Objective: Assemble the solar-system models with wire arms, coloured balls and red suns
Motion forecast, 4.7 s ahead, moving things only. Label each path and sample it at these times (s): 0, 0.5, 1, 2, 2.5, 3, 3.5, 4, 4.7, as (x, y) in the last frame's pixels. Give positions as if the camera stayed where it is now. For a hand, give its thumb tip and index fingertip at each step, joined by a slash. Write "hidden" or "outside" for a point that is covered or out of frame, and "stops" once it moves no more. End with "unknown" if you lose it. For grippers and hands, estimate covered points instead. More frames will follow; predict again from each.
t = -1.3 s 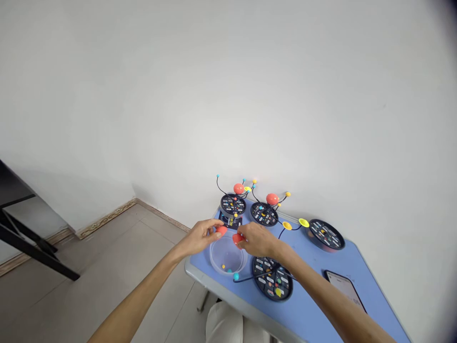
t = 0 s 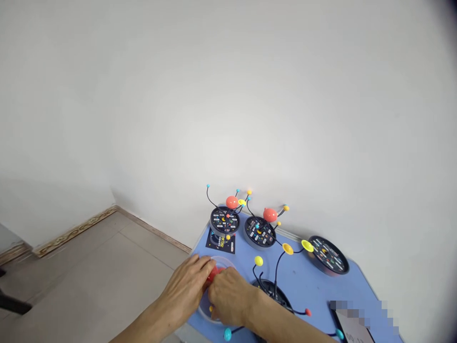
small blue planet ball: hidden hidden (291, 273) hidden hidden (293, 271) (292, 273) (282, 268) (277, 268)
left hand: (202, 275)/(217, 272) (209, 277)/(214, 280) (242, 272)/(244, 286) (262, 270)/(254, 264) (248, 254)/(254, 256) (260, 285)/(266, 292) (262, 271)/(267, 249) (268, 272)/(270, 266) (268, 270)/(273, 268)
right hand: (210, 311)/(214, 296) (228, 288)/(229, 294) (288, 266)/(290, 274) (272, 285)/(272, 290) (280, 282)/(282, 287) (295, 274)/(286, 268) (296, 277)/(288, 270) (284, 267)/(281, 265) (278, 270)/(276, 270)

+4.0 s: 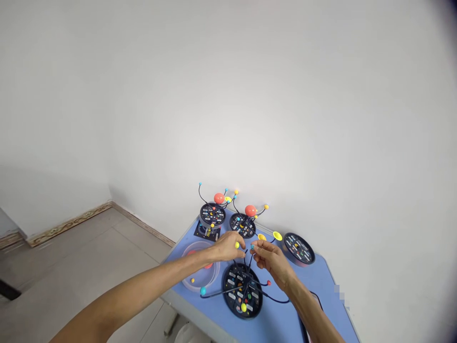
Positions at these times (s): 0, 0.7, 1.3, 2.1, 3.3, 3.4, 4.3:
right hand: (252, 246)/(252, 247) (248, 249)/(248, 251) (248, 249)/(245, 249) (251, 247)/(244, 253) (257, 248)/(252, 253) (256, 248)/(252, 254) (251, 246)/(256, 257)

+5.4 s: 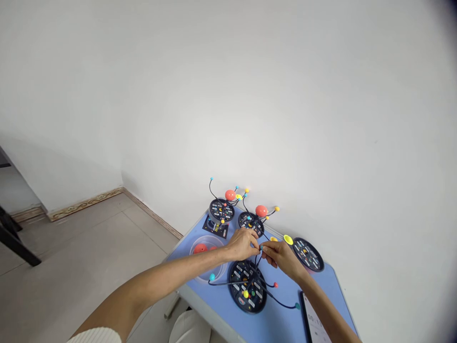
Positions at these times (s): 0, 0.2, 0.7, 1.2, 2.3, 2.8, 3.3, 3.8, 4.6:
right hand: (261, 247)/(263, 258) (263, 248)/(263, 257) (264, 248)/(264, 259) (261, 246)/(263, 259) (266, 251)/(260, 255) (265, 252)/(261, 256) (268, 253)/(260, 255) (264, 255)/(264, 255) (262, 257)/(264, 253)

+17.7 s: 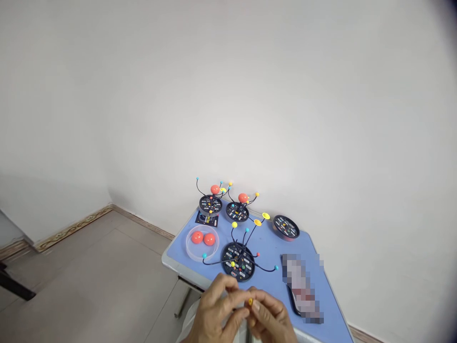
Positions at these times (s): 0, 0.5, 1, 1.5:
small orange planet ball: (251, 301) (247, 233) (242, 236) (238, 238)
left hand: (239, 300)/(251, 292) (236, 246)/(236, 237) (236, 245)/(238, 243) (238, 245)/(241, 251)

